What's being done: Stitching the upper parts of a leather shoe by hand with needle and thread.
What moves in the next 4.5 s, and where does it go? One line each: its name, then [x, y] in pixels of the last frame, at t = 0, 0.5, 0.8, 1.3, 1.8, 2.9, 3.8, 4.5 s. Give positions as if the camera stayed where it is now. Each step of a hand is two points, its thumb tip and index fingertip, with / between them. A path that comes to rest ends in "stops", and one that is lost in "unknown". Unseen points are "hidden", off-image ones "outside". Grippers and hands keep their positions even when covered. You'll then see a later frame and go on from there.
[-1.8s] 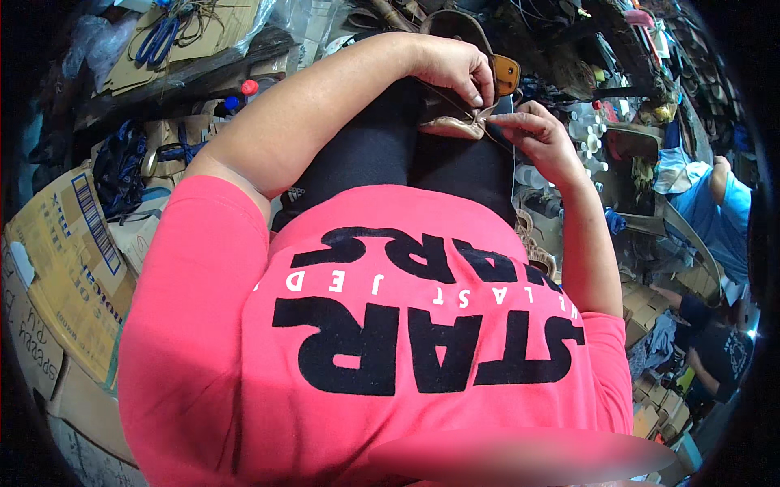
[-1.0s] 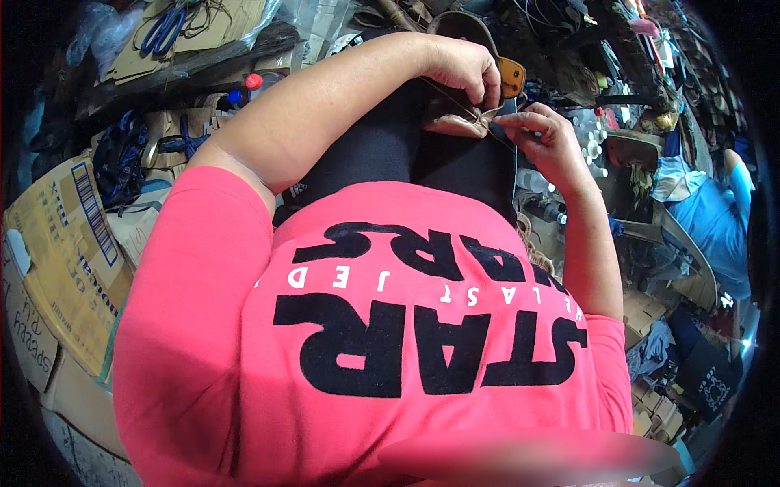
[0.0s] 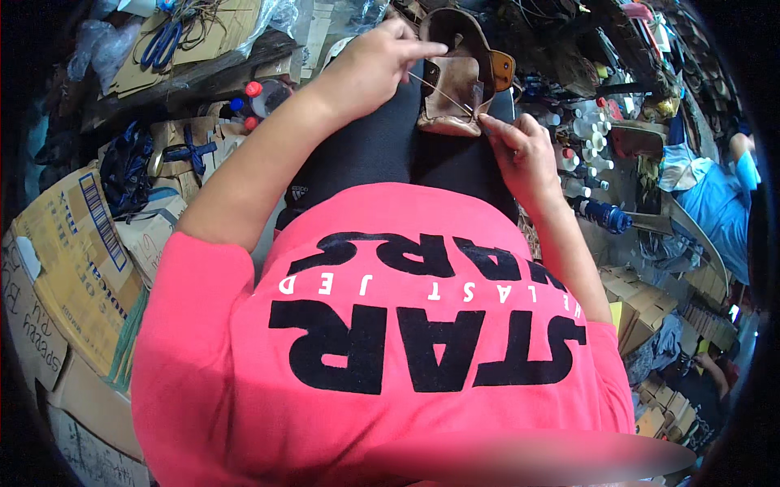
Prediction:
tan stitching thread: [442, 94] [455, 105] [452, 106] [470, 116] [472, 117] [472, 116] [470, 114] [487, 117]
left hand: [406, 69]/[441, 61] [423, 97]/[432, 91] [411, 96]/[415, 93] [431, 98]/[449, 99] [433, 103]/[451, 104] [440, 99]/[456, 105] [459, 111]/[458, 104] [458, 106]/[455, 101]
right hand: [499, 136]/[485, 121] [505, 132]/[486, 112] [500, 139]/[484, 122] [508, 130]/[487, 114] [507, 130]/[485, 114] [503, 133]/[481, 112] [479, 118]/[479, 114] [522, 123]/[527, 119]

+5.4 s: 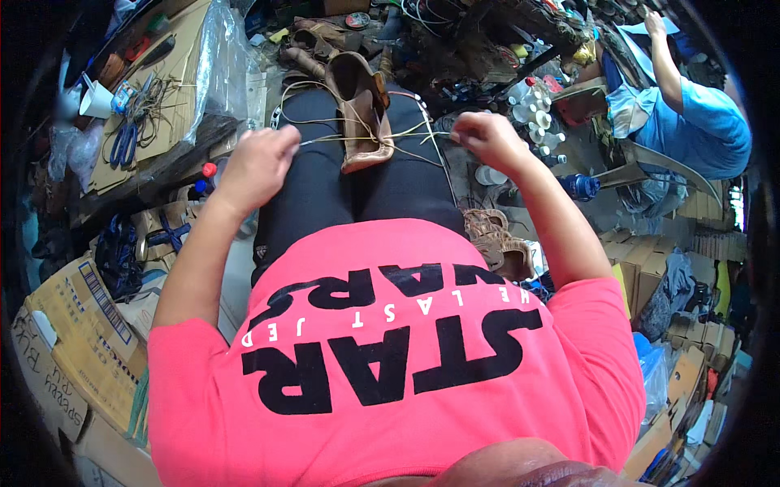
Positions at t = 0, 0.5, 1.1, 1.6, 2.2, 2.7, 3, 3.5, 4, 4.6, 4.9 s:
tan stitching thread: [378, 136] [375, 137] [378, 136] [373, 136] [396, 134] [390, 138] [390, 140] [386, 140] [392, 134] [392, 134] [382, 136]
steel sewing needle: [442, 134] [410, 146] [412, 138] [446, 137] [398, 133] [393, 134] [394, 136] hidden hidden hidden hidden
left hand: [294, 148]/[298, 146] [325, 152]/[320, 149] [335, 150]/[347, 120] [283, 133]/[283, 124] [381, 129]/[383, 107] [380, 137]/[392, 130] [375, 140]/[396, 134] [375, 136]/[388, 125] [295, 150]/[293, 144] [288, 73]/[294, 119] [262, 89]/[256, 126]
right hand: [457, 131]/[454, 130] [423, 149]/[422, 149] [419, 152]/[416, 131] [458, 144]/[456, 140] [414, 131]/[407, 123] [410, 142]/[402, 134] [415, 143]/[403, 139] [406, 139]/[398, 137] [546, 110]/[525, 94] [459, 148]/[472, 157] [490, 160]/[497, 168]

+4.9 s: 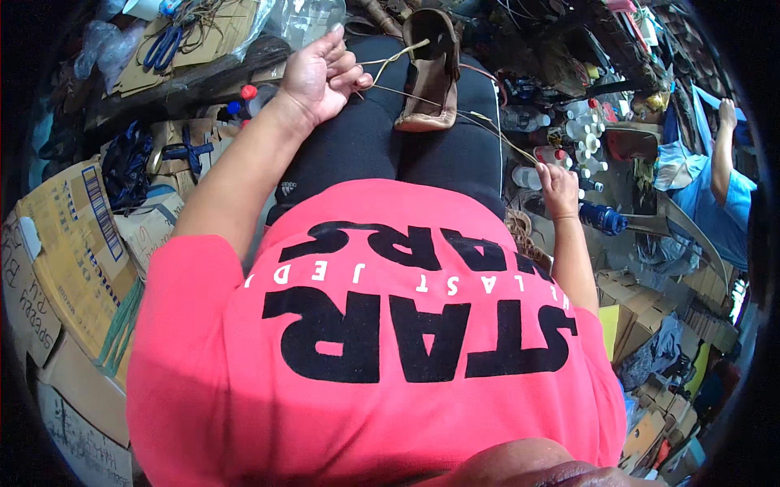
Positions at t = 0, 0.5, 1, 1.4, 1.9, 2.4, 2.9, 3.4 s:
tan stitching thread: [445, 108] [462, 112] [425, 86] [444, 103] [442, 110] [422, 95] [424, 94] [451, 121]
left hand: [337, 23]/[321, 59] [421, 124]/[422, 95] [434, 134]/[441, 113] [440, 131]/[445, 118] [425, 139]/[432, 119] [419, 139]/[418, 121] [420, 137]/[426, 120] [431, 86]/[446, 15]
right hand: [537, 165]/[541, 175] [569, 155]/[559, 150] [461, 109]/[478, 112] [484, 136]/[506, 144] [493, 125]/[486, 115] [452, 116]/[448, 108] [454, 118]/[452, 109] [516, 125]/[514, 114]

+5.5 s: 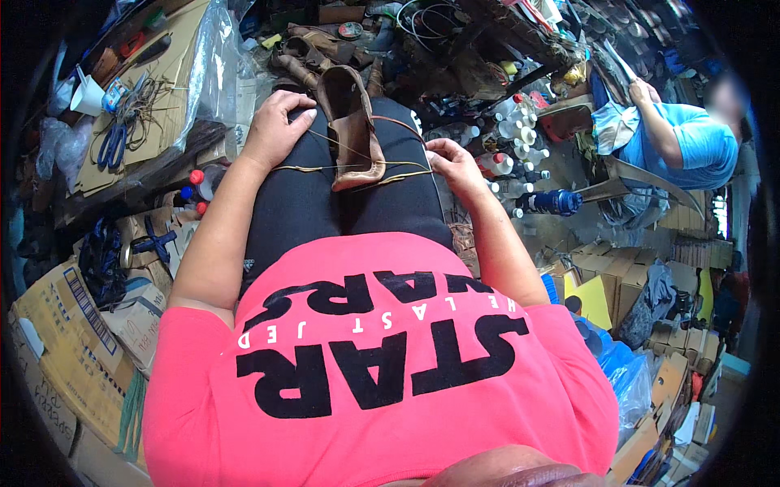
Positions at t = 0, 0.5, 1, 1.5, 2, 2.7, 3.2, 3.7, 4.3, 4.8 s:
tan stitching thread: [363, 157] [363, 157] [363, 157] [387, 169] [408, 173] [452, 166] [455, 176] [397, 160] [381, 155] [378, 152]
left hand: [310, 113]/[309, 104] [312, 111]/[309, 103] [323, 105]/[317, 99] [373, 140]/[368, 97] [375, 136]/[370, 102] [373, 144]/[363, 133] [373, 143]/[370, 131] [378, 140]/[380, 133] [372, 140]/[384, 136] [368, 141]/[386, 137]
right hand: [427, 157]/[423, 149] [449, 147]/[444, 135] [429, 147]/[427, 139] [394, 175]/[397, 163] [446, 193]/[451, 189] [562, 179]/[562, 174] [617, 235]/[612, 237] [457, 163]/[445, 146] [422, 161]/[405, 149] [416, 161]/[403, 151]

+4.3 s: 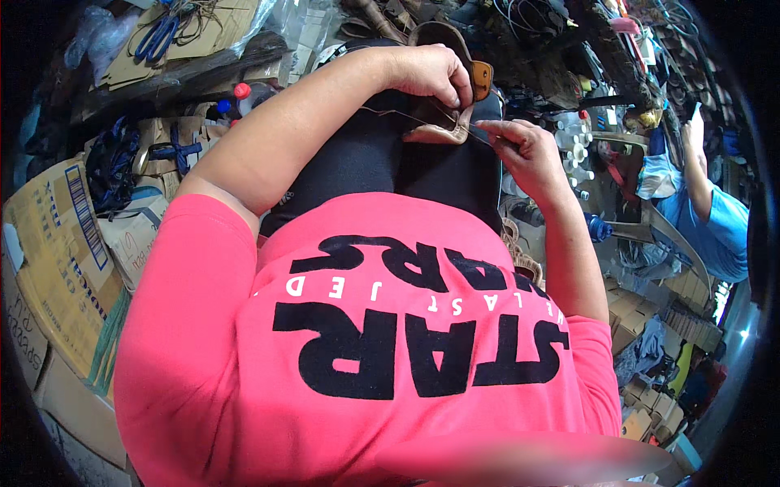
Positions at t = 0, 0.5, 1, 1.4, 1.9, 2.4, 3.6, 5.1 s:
tan stitching thread: [457, 123] [454, 119] [454, 119] [455, 117] [464, 126] [460, 124] [427, 106] [455, 126]
left hand: [451, 106]/[462, 105] [447, 105]/[464, 107] [449, 106]/[466, 108] [450, 106]/[467, 110] [451, 118]/[465, 114] [449, 121]/[462, 115] [388, 108]/[393, 108] [424, 120]/[436, 113]
right hand: [497, 143]/[483, 126] [490, 141]/[480, 127] [492, 140]/[481, 126] [491, 142]/[482, 126] [495, 135]/[478, 121] [482, 135]/[471, 125] [482, 146]/[468, 129] [478, 136]/[467, 118]

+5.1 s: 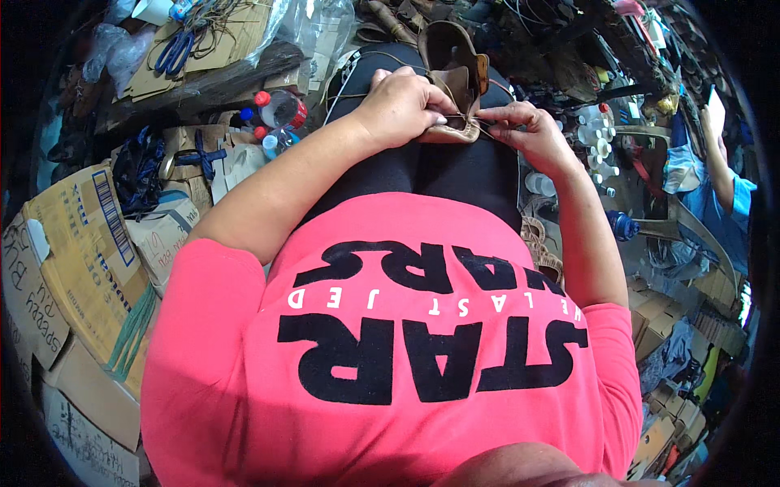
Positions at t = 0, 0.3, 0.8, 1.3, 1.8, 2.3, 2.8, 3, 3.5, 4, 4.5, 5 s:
tan stitching thread: [469, 123] [470, 122] [469, 116] [491, 114] [462, 115] [424, 80] [441, 103] [451, 111] [480, 118] [474, 121] [468, 124] [471, 118]
steel sewing needle: [475, 116] [474, 116] [488, 116] [516, 100] [563, 142] [591, 173] [609, 197] [554, 151] [482, 116] [477, 118] hidden hidden
left hand: [437, 119]/[449, 111] [455, 121]/[452, 113] [441, 110]/[442, 106] [466, 127]/[459, 112] [415, 113]/[419, 109] [496, 159]/[485, 168] [154, 78]/[148, 76] [333, 70]/[339, 46] [467, 111]/[470, 90] [459, 115]/[476, 114] [458, 108]/[472, 99] [402, 116]/[410, 102]
right hand: [493, 132]/[480, 114] [482, 125]/[478, 116] [495, 122]/[499, 120] [524, 97]/[526, 90] [507, 122]/[497, 116] [541, 78]/[524, 80] [610, 200]/[610, 196] [568, 163]/[565, 154] [498, 117]/[492, 111] [496, 133]/[486, 122] [488, 126]/[480, 118] [605, 142]/[590, 129]

